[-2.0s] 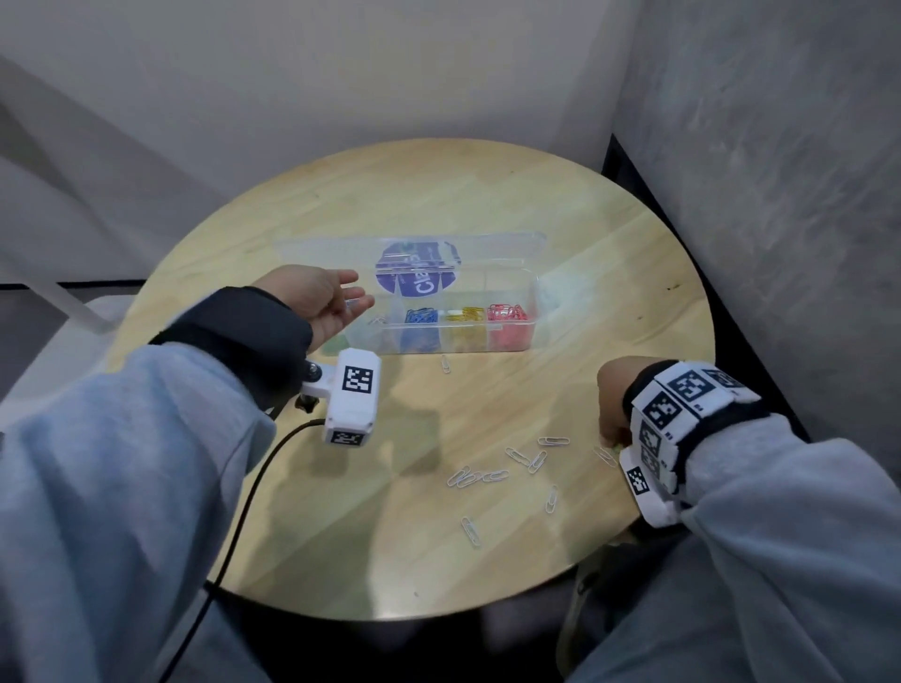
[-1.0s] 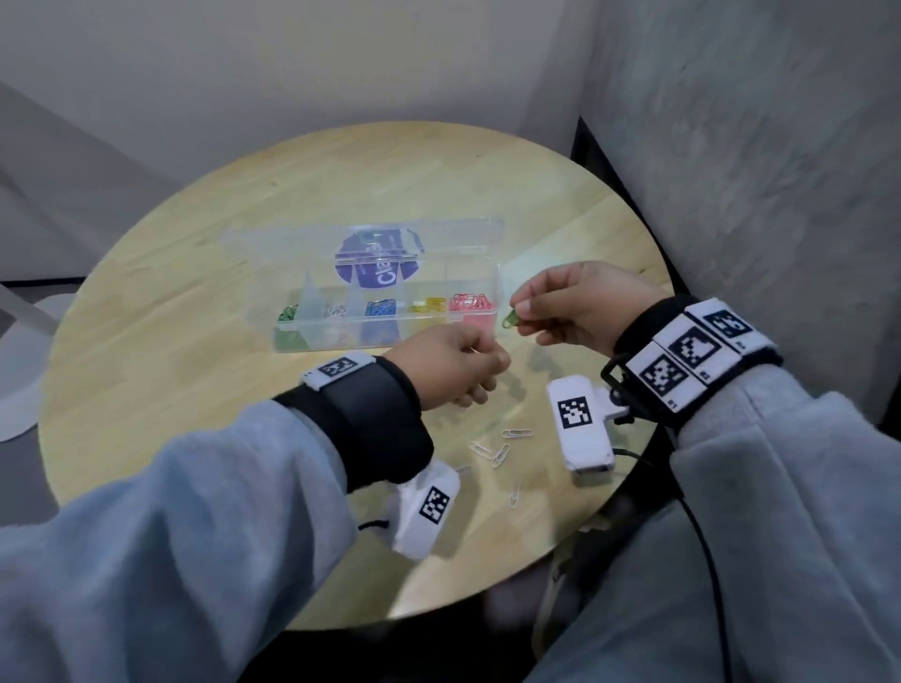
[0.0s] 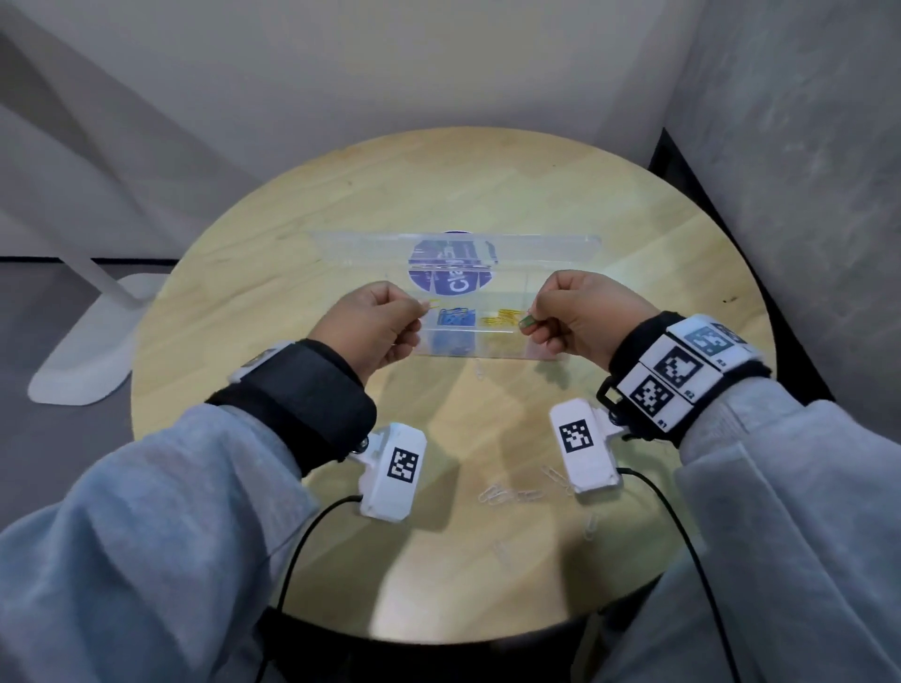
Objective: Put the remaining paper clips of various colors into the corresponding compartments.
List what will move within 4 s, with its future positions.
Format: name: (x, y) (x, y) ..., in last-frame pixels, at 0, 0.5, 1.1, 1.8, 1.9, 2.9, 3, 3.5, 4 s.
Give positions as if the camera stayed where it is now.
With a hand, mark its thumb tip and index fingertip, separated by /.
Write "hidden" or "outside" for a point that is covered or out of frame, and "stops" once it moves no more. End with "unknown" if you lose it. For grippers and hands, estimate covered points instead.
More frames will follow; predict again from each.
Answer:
green paper clip: (527, 324) (441, 307) (347, 288) hidden hidden hidden hidden hidden hidden
left hand: (427, 302)/(413, 311) (475, 350)/(458, 347) (339, 293)/(334, 281) (496, 422)/(477, 406) (514, 473)/(478, 452) (492, 494)/(502, 490) (501, 480)/(514, 469) (519, 506)/(512, 496) (508, 555)/(521, 539)
right hand: (531, 309)/(543, 307) (473, 366)/(484, 356) (507, 297)/(501, 290) (616, 423)/(615, 416) (628, 447)/(627, 437) (635, 439)/(625, 438) (681, 427)/(666, 429) (645, 486)/(675, 484) (664, 496)/(667, 496)

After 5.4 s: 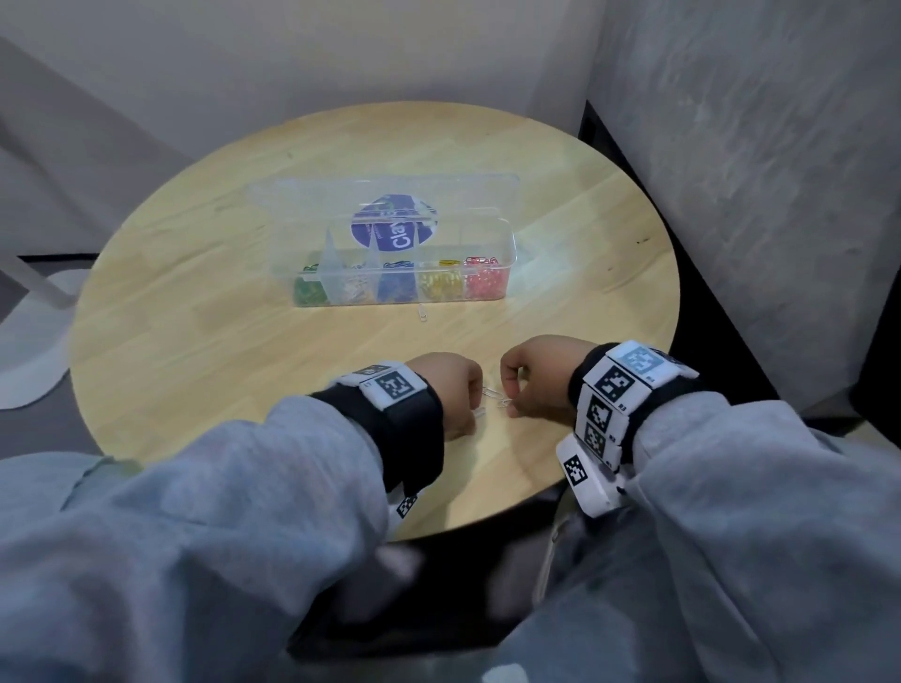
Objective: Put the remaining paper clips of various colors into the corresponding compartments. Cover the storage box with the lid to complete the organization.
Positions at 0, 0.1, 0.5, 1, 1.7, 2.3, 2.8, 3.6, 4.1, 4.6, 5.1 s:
clear plastic box lid: (386, 196) (386, 196) (386, 196) (386, 196) (386, 196) (386, 196) (386, 196) (386, 196) (386, 196) (352, 287) (370, 296)
left hand: (472, 415)/(478, 400) (473, 416)/(475, 406) (427, 357)/(418, 345) (371, 316)/(359, 296) (394, 320)/(425, 310) (409, 334)/(410, 332) (353, 219)/(349, 226) (271, 290)/(276, 261) (222, 323)/(227, 294) (269, 329)/(270, 261) (276, 330)/(289, 280)
right hand: (503, 409)/(514, 397) (503, 410)/(513, 400) (515, 391)/(524, 389) (530, 343)/(510, 350) (484, 395)/(489, 393) (476, 351)/(488, 344) (468, 327)/(472, 316) (349, 245)/(336, 247) (315, 266)/(288, 265) (418, 331)/(423, 258) (430, 317)/(436, 267)

